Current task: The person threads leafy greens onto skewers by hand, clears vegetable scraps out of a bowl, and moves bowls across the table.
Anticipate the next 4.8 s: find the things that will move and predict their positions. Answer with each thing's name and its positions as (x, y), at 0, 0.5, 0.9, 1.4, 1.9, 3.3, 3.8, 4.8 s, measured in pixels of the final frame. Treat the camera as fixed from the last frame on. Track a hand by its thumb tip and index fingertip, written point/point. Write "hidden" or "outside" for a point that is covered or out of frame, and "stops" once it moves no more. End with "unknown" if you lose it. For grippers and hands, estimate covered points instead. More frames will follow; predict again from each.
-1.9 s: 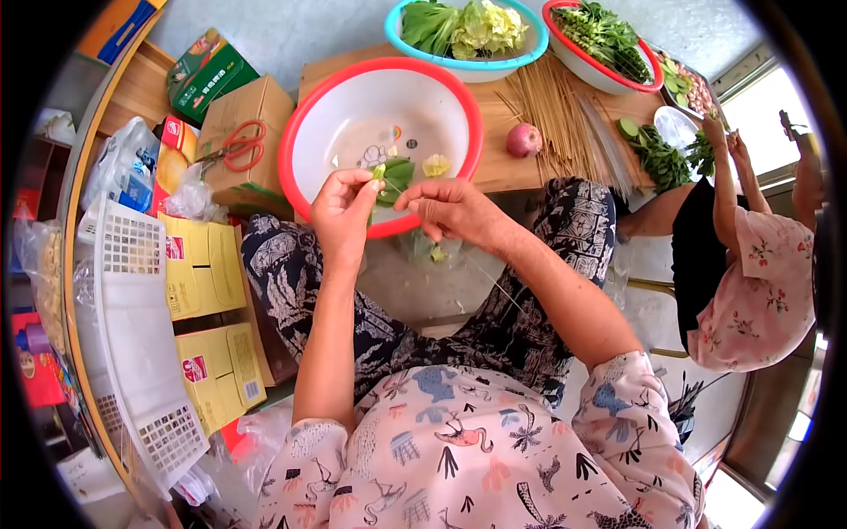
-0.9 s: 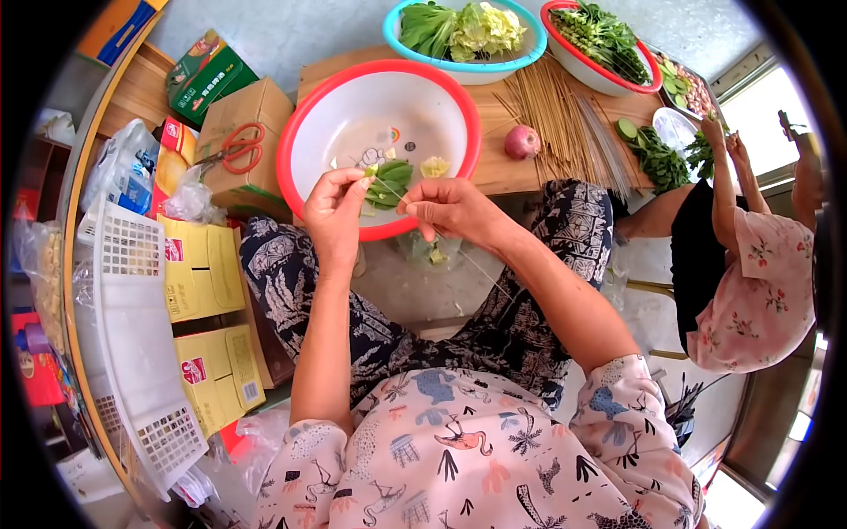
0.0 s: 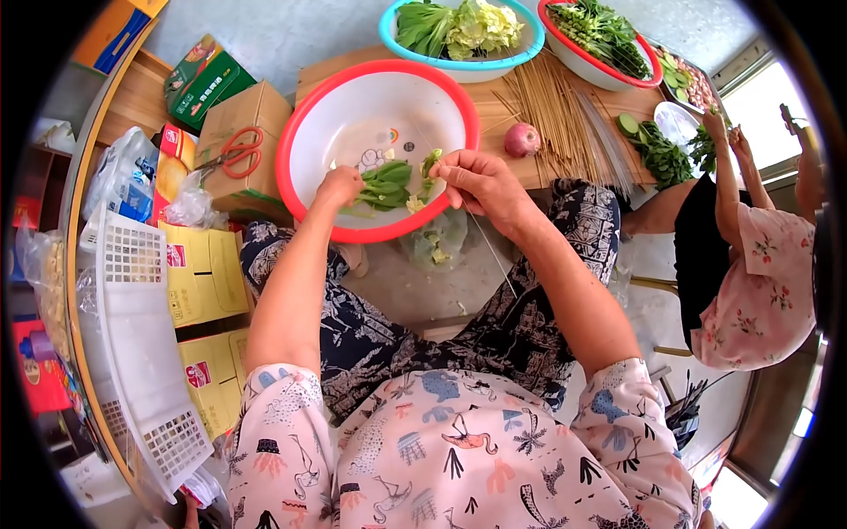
thin metal skewer: (464, 204) (459, 208) (449, 229) (451, 230) (448, 230) (467, 205) (467, 203) (459, 225)
bok choy leaf: (355, 202) (364, 187) (382, 189) (385, 186) (382, 185) hidden hidden hidden
bok choy leaf: hidden hidden hidden hidden hidden (386, 159) (382, 148) (363, 188)
left hand: (361, 186)/(360, 189) (358, 155)/(351, 148) (370, 158)/(364, 150) (367, 157)/(362, 150) (369, 157)/(364, 153) (366, 153)/(361, 161) (365, 138)/(359, 138) (371, 155)/(377, 150)
right hand: (444, 166)/(435, 175) (440, 177)/(432, 187) (423, 201)/(418, 211) (425, 204)/(420, 213) (423, 205)/(418, 214) (448, 168)/(438, 178) (450, 171)/(442, 181) (441, 192)/(435, 202)

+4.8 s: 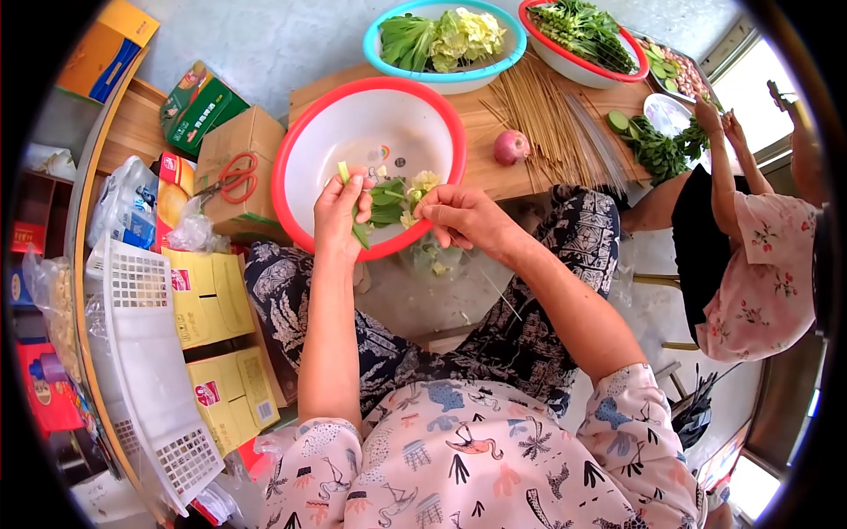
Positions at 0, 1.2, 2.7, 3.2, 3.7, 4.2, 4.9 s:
thin metal skewer: (447, 239) (443, 249) (473, 214) (479, 208) (478, 211) (462, 235) (457, 239)
bok choy leaf: hidden hidden hidden (390, 210) (390, 203) (379, 181) (384, 184)
left hand: (359, 176)/(365, 171) (359, 185)/(378, 180) (369, 198)/(364, 167) (398, 188)/(401, 186) (394, 191)/(390, 186) (377, 176)/(376, 171) (373, 172)/(374, 168)
right hand: (427, 209)/(422, 219) (418, 230)/(411, 238) (452, 182)/(442, 192) (461, 171)/(450, 180) (459, 175)/(448, 185) (443, 201)/(436, 212) (435, 216)/(430, 225)

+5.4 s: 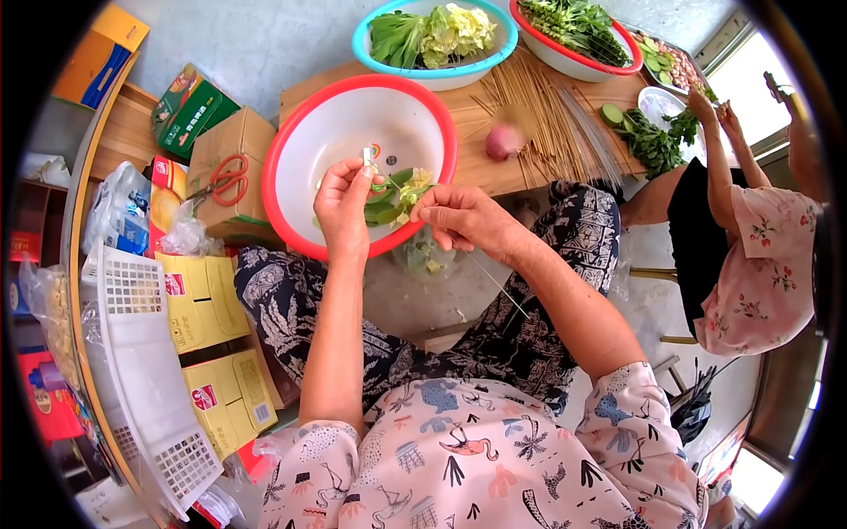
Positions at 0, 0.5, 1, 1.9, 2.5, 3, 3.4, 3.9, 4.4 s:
thin metal skewer: (447, 234) (448, 236) (448, 237) (451, 237) (462, 222) (456, 226) (454, 227) (450, 232) (451, 237)
bok choy leaf: (372, 177) (371, 178) (372, 181) (388, 195) hidden hidden hidden hidden hidden
bok choy leaf: hidden hidden hidden hidden (355, 211) (362, 209) (360, 208) (360, 212) (379, 220)
left hand: (365, 169)/(363, 162) (366, 169)/(362, 164) (366, 169)/(362, 165) (385, 184)/(380, 178) (321, 182)/(324, 175) (345, 213)/(348, 209) (343, 196)/(339, 191) (336, 168)/(339, 167) (352, 171)/(365, 167)

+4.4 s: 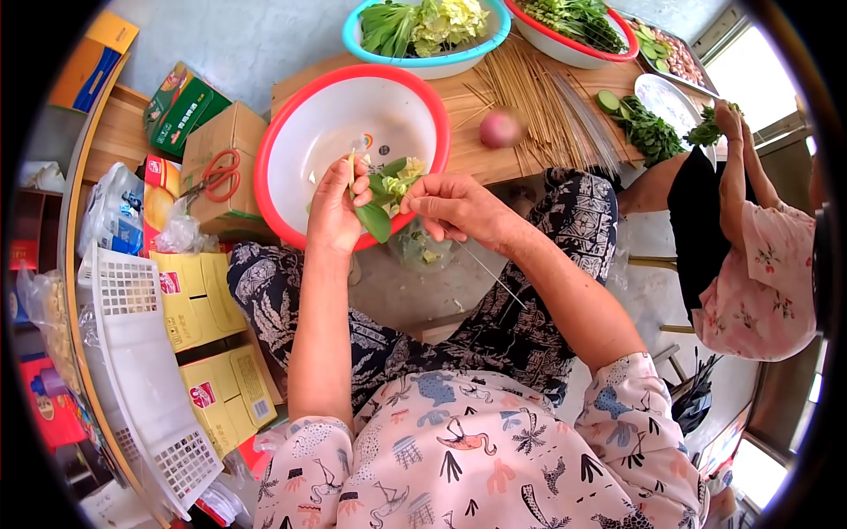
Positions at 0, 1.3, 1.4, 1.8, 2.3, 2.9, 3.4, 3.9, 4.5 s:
thin metal skewer: (443, 227) (439, 230) (439, 230) (440, 232) (445, 229) (471, 200) (467, 199) (456, 203) (444, 218)
bok choy leaf: (369, 212) (373, 214) (372, 214) (364, 218) (367, 229) hidden hidden hidden hidden
bok choy leaf: hidden hidden hidden hidden hidden (360, 198) (366, 188) (369, 178) (370, 189)
left hand: (341, 162)/(355, 158) (338, 161)/(355, 153) (338, 161)/(355, 154) (337, 165)/(353, 161) (357, 179)/(370, 174) (324, 159)/(330, 152) (355, 163)/(345, 169) (352, 154)/(349, 153) (358, 155)/(356, 151)
right hand: (414, 204)/(410, 214) (412, 208)/(407, 219) (413, 210)/(409, 220) (414, 211)/(410, 223) (414, 209)/(406, 220) (443, 168)/(432, 177) (443, 163)/(429, 173) (430, 171)/(419, 182) (418, 193)/(411, 205)

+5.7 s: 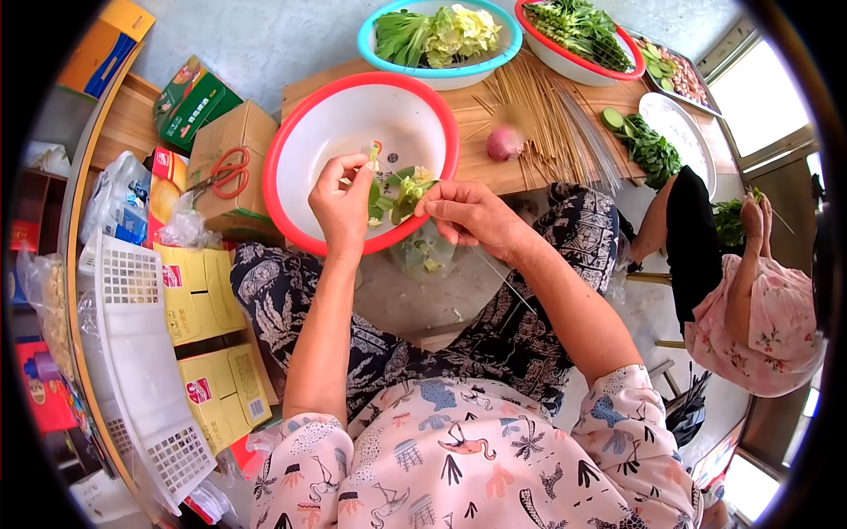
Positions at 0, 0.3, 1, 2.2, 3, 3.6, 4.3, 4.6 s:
bok choy leaf: hidden hidden (370, 207) (360, 197) (379, 189) (381, 190) (384, 184) (378, 182)
left hand: (367, 167)/(365, 162) (378, 173)/(375, 167) (355, 171)/(359, 161) (350, 170)/(348, 164) (373, 163)/(366, 152) (378, 167)/(375, 157) (374, 165)/(368, 155) (366, 161)/(361, 151)

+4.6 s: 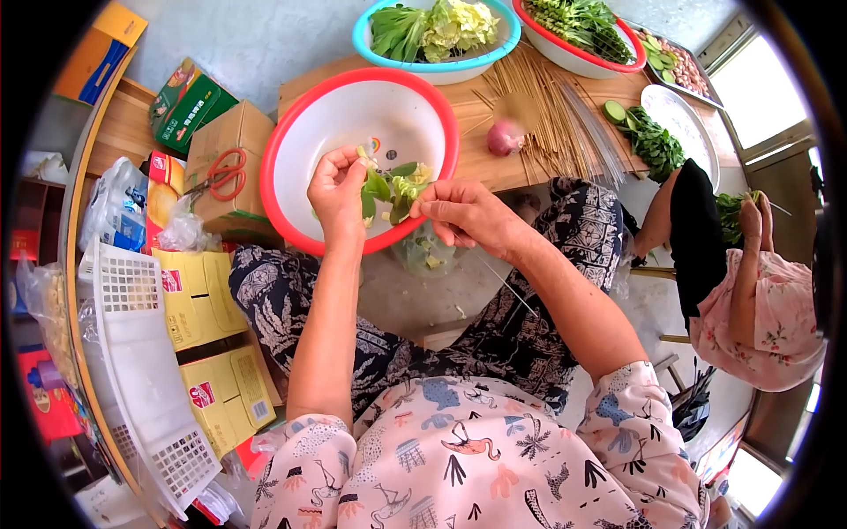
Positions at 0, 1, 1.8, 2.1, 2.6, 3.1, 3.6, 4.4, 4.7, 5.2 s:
thin metal skewer: (451, 230) (452, 230) hidden hidden (454, 230) (455, 228) (467, 219) (455, 219) (442, 233) (440, 234)
bok choy leaf: (376, 181) (379, 180) (380, 183) (379, 183) (379, 184) (392, 186) hidden hidden hidden hidden
bok choy leaf: hidden hidden hidden hidden hidden hidden (354, 205) (345, 186) (343, 184) (358, 195)
left hand: (363, 160)/(357, 150) (369, 162)/(361, 151) (369, 162)/(361, 153) (368, 163)/(361, 153) (370, 165)/(363, 154) (382, 172)/(381, 160) (313, 162)/(316, 157) (345, 169)/(338, 169) (340, 162)/(336, 157) (353, 166)/(348, 163)

